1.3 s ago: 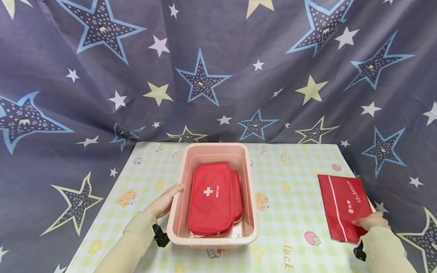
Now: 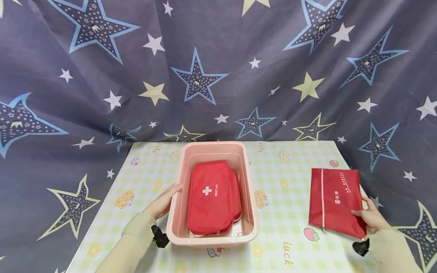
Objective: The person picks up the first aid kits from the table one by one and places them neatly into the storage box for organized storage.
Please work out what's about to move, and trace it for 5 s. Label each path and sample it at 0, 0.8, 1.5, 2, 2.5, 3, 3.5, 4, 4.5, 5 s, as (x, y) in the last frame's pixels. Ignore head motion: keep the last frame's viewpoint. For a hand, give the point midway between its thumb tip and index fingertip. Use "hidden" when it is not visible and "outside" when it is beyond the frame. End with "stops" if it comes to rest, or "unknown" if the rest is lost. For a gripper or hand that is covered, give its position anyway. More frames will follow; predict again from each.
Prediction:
flat red first aid pouch with white zipper: (336, 201) (328, 188) (324, 175) (324, 166) (322, 158) (310, 150) (288, 144) (263, 140) (235, 145) (219, 159)
right hand: (344, 198) (336, 190) (333, 177) (333, 169) (331, 161) (320, 152) (297, 147) (275, 143) (248, 147) (233, 157)

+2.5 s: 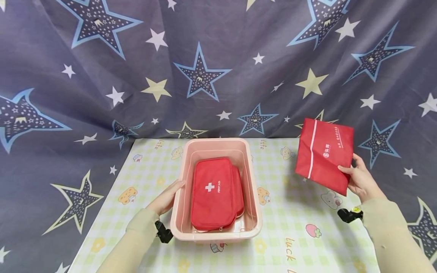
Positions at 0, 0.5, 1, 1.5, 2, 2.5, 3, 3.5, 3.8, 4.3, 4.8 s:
flat red first aid pouch with white zipper: (325, 155) (313, 147) (291, 141) (266, 137) (238, 142) (222, 156) (219, 162) (215, 169) (215, 172) (216, 192) (215, 192)
right hand: (334, 158) (324, 149) (301, 143) (278, 139) (252, 143) (236, 153) (231, 158) (227, 162) (226, 164) (224, 161) unknown

